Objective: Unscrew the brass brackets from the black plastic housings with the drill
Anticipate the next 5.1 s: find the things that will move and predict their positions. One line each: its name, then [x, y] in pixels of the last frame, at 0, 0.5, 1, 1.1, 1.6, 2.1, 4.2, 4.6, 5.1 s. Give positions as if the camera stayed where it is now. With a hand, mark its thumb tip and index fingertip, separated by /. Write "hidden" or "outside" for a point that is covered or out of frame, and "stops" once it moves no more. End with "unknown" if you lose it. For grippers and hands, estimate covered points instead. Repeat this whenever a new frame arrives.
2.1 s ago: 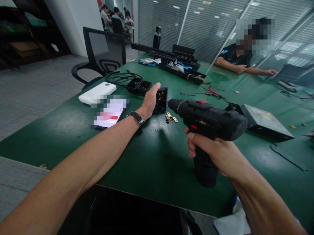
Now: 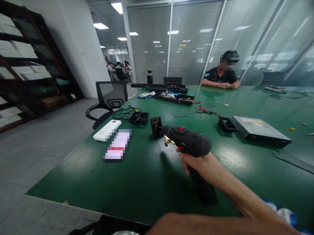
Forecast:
black cordless drill: [190, 146] [191, 146] [192, 145] [192, 145] [193, 145] [194, 145] [197, 145] stops
right hand: [178, 157]/[180, 155] [178, 158]/[182, 156] [177, 155]/[178, 153] [177, 155]/[178, 154] [179, 155]/[182, 162] [180, 155]/[180, 155] [182, 153]/[184, 159] [182, 155]/[182, 156] [182, 155]/[182, 156]

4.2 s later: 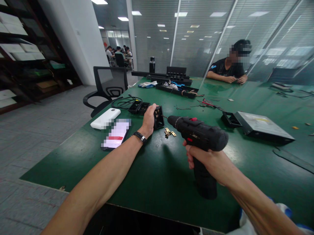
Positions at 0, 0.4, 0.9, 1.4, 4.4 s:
black cordless drill: [201, 138] [202, 139] [201, 139] [202, 139] [208, 138]
right hand: [184, 146]/[185, 152] [184, 148]/[184, 149] [184, 148]/[183, 149] [184, 147]/[192, 162] [191, 148]/[186, 144]

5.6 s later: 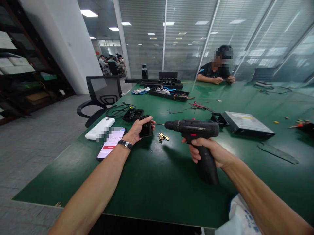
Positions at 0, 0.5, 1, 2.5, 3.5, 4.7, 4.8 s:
black cordless drill: [197, 134] [203, 129] [200, 131] [199, 133] [207, 130] [201, 130] [204, 131]
black plastic housing: [146, 127] [148, 130] [151, 133] [149, 121] [152, 127] [155, 123] [152, 121]
right hand: [191, 143]/[185, 142] [196, 136]/[190, 135] [193, 135]/[188, 136] [193, 144]/[187, 142] [199, 140]/[189, 137] [193, 135]/[188, 136] [194, 135]/[188, 135]

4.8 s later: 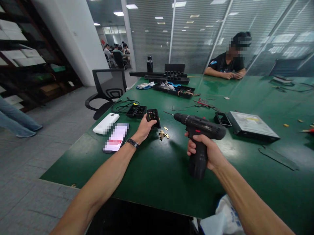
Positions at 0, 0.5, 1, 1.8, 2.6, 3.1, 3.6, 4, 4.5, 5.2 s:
black cordless drill: [202, 133] [196, 138] [199, 139] [194, 139] [192, 140] [193, 141] [193, 141] [195, 139] [194, 140] [190, 142]
left hand: [157, 121]/[154, 115] [157, 119]/[152, 114] [155, 117]/[153, 115] [157, 117]/[154, 115] [163, 119]/[158, 117] [163, 120]/[158, 117] [164, 120]/[158, 117] [163, 118]/[157, 115] [165, 118]/[158, 115] [166, 122]/[159, 118]
right hand: [192, 136]/[186, 135] [183, 146]/[181, 140] [182, 148]/[186, 148] [180, 147]/[178, 143] [180, 148]/[180, 147] [181, 149]/[181, 148] [181, 149]/[181, 148] [180, 145]/[182, 151] [177, 150]/[176, 143] [179, 152]/[175, 145]

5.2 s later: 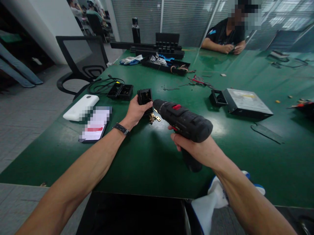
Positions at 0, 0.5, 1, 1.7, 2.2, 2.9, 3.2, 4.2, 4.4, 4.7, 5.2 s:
left hand: [156, 102]/[148, 98] [156, 102]/[147, 97] [156, 102]/[147, 97] [155, 102]/[146, 97] [154, 102]/[146, 98] [155, 101]/[147, 98] [154, 99]/[147, 98] [154, 100]/[148, 98] [154, 99]/[148, 97] [154, 99]/[148, 97] [151, 103]/[144, 92]
right hand: [171, 137]/[167, 129] [172, 135]/[171, 132] [172, 135]/[173, 133] [173, 136]/[174, 131] [172, 137]/[175, 141] [172, 135]/[173, 133] [171, 135]/[173, 135] [170, 133]/[173, 138] [169, 134]/[174, 138] [170, 134]/[173, 135] [168, 132]/[169, 132]

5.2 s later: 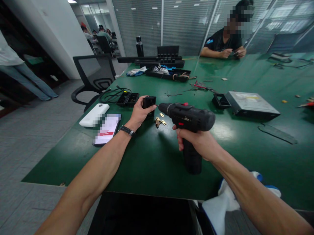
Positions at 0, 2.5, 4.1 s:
black cordless drill: [189, 120] [183, 118] [183, 118]
black plastic housing: [149, 103] hidden [147, 109]

